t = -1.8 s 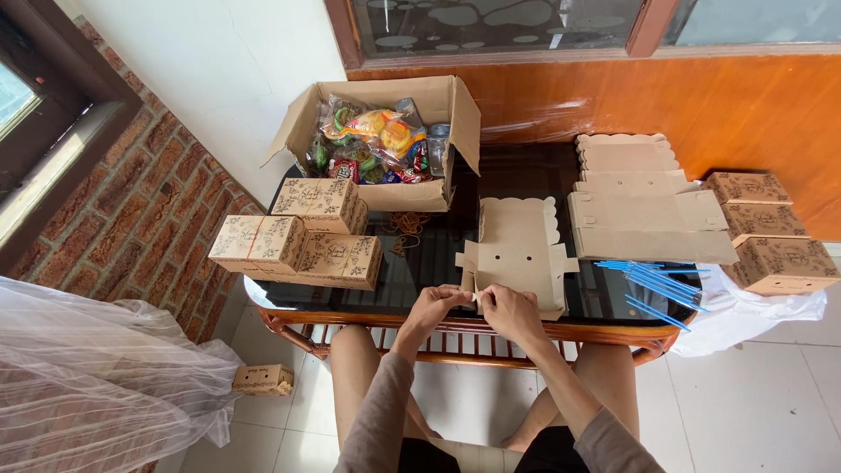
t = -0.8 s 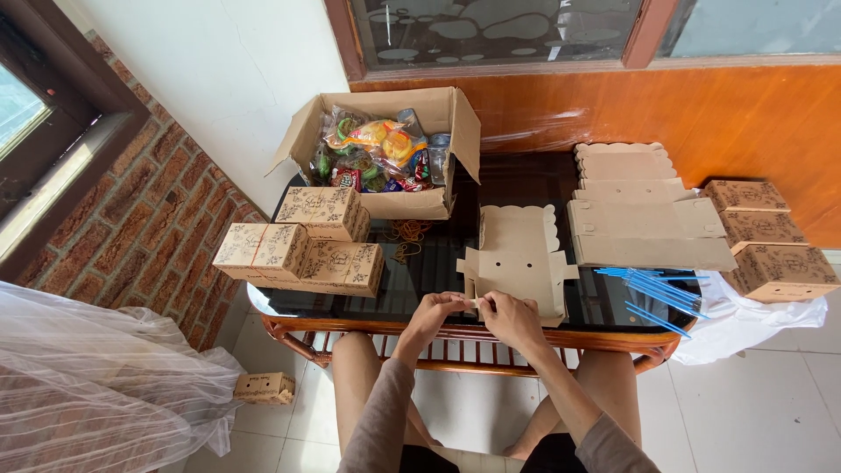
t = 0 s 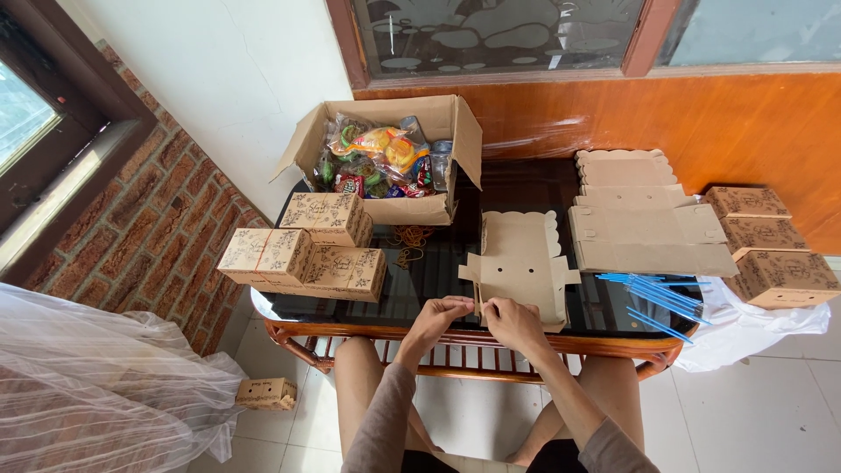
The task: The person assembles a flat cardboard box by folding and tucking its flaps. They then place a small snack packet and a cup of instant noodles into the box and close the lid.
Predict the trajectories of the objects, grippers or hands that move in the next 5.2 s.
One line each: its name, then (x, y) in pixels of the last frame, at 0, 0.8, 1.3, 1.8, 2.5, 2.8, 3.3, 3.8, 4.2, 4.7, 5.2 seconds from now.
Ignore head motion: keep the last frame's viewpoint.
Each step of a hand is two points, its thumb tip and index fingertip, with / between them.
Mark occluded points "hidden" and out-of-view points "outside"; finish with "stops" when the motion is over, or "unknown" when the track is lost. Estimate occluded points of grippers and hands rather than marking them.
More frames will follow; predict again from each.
brown cardboard box with scalloped lid: (518, 272) (518, 272) (517, 273) (517, 273) (523, 289) stops
left hand: (475, 306)/(478, 309) (483, 319)/(480, 307) (483, 316)/(480, 306) (484, 323)/(481, 310) (482, 318)/(478, 305) (479, 315)/(471, 297) (471, 309)/(453, 287) (473, 318)/(487, 295) (474, 317)/(486, 295) (474, 297)/(483, 278) (476, 292)/(482, 281)
right hand: (485, 306)/(483, 310) (490, 316)/(483, 303) (491, 314)/(486, 304) (491, 321)/(485, 311) (491, 320)/(497, 304) (506, 325)/(499, 302) (506, 333)/(496, 306) (506, 332)/(497, 304) (501, 333)/(492, 300) (498, 345)/(491, 298) (491, 329)/(488, 294)

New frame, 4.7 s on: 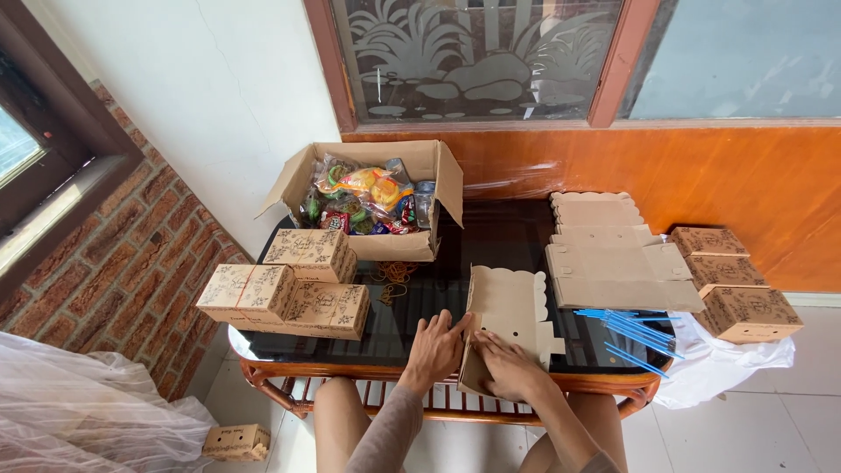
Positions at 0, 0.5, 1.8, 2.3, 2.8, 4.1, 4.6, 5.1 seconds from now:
right hand: (484, 383)/(476, 335) (477, 366)/(473, 331) (482, 358)/(460, 326) (471, 363)/(458, 326) (469, 361)/(457, 314) (550, 333)/(557, 318) (563, 320)/(552, 308) (535, 329)/(527, 319)

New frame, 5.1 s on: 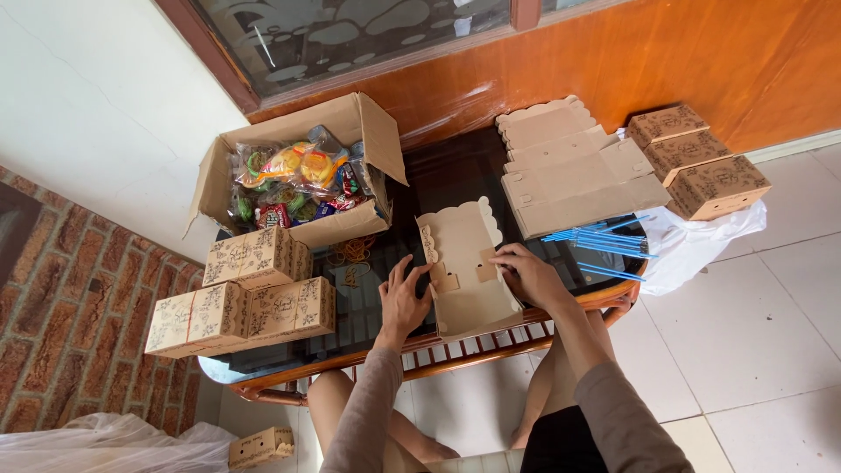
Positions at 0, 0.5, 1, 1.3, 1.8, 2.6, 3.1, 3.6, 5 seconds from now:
left hand: (435, 283)/(430, 267) (468, 263)/(462, 273) (488, 277)/(465, 265) (487, 274)/(468, 264) (487, 274)/(467, 263) (490, 271)/(467, 263) (487, 273)/(464, 263) (496, 279)/(474, 267) (498, 300)/(494, 298)
right hand: (501, 271)/(491, 263) (501, 266)/(494, 260) (508, 270)/(501, 270) (513, 266)/(505, 265) (514, 264)/(506, 264) (519, 261)/(491, 250) (519, 269)/(509, 270) (516, 266)/(511, 270) (502, 248)/(490, 239)

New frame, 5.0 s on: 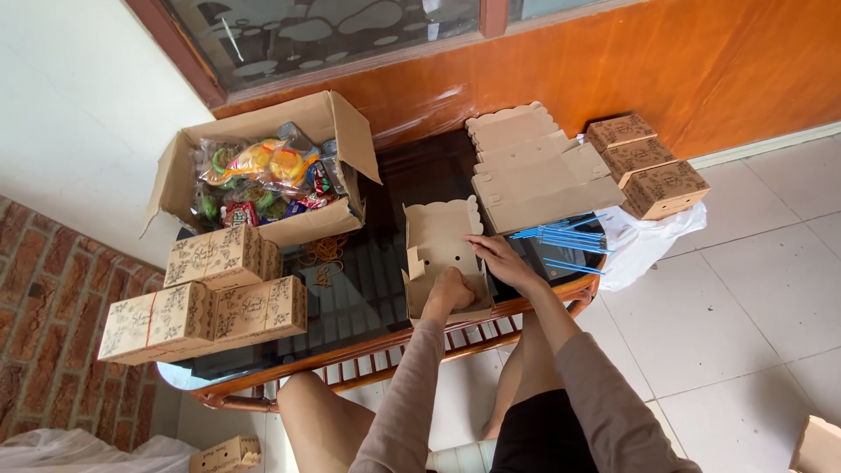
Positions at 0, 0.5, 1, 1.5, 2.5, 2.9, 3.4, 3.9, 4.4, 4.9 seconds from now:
left hand: (470, 297)/(467, 296) (470, 293)/(474, 294) (476, 261)/(474, 284) (486, 251)/(483, 273) (479, 258)/(479, 274) (479, 258)/(481, 271) (481, 258)/(481, 269) (479, 259)/(480, 267) (477, 259)/(480, 268) (482, 264)/(483, 268)
right hand: (475, 246)/(463, 238) (489, 241)/(485, 239) (485, 252)/(475, 247) (481, 256)/(480, 269) (485, 258)/(487, 264) (483, 262)/(487, 262) (481, 262)/(490, 261) (480, 266)/(489, 266) (483, 257)/(487, 261) (484, 256)/(487, 257)

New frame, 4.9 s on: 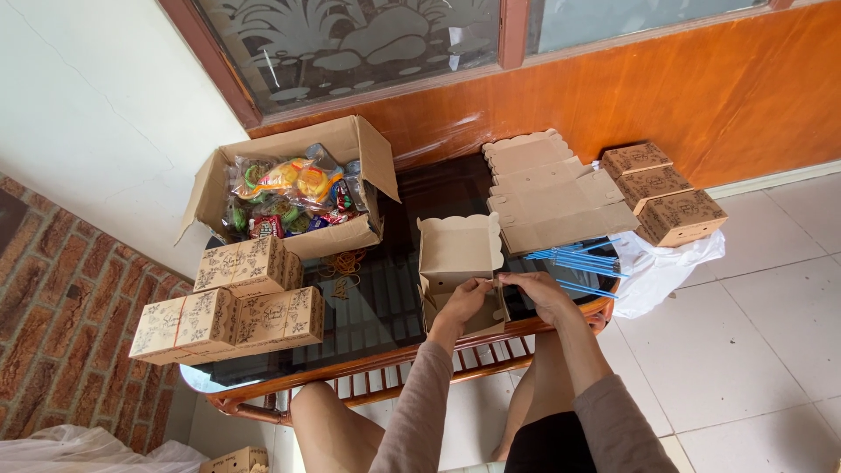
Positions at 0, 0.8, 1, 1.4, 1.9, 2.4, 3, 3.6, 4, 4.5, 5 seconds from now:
left hand: (494, 282)/(494, 286) (494, 279)/(493, 285) (494, 280)/(493, 288) (494, 280)/(493, 289) (485, 288)/(487, 289) (466, 276)/(473, 275) (433, 287)/(430, 294) (429, 287)/(429, 295) (425, 286)/(430, 293) (421, 287)/(429, 294) (421, 294)/(428, 299)
right hand: (495, 273)/(498, 275) (495, 279)/(496, 277) (493, 279)/(494, 277) (489, 273)/(494, 280) (483, 275)/(496, 282) (483, 286)/(498, 279) (481, 272)/(493, 254) (426, 279)/(427, 287) (419, 279)/(432, 299) (417, 287)/(428, 296) (421, 287)/(427, 292)

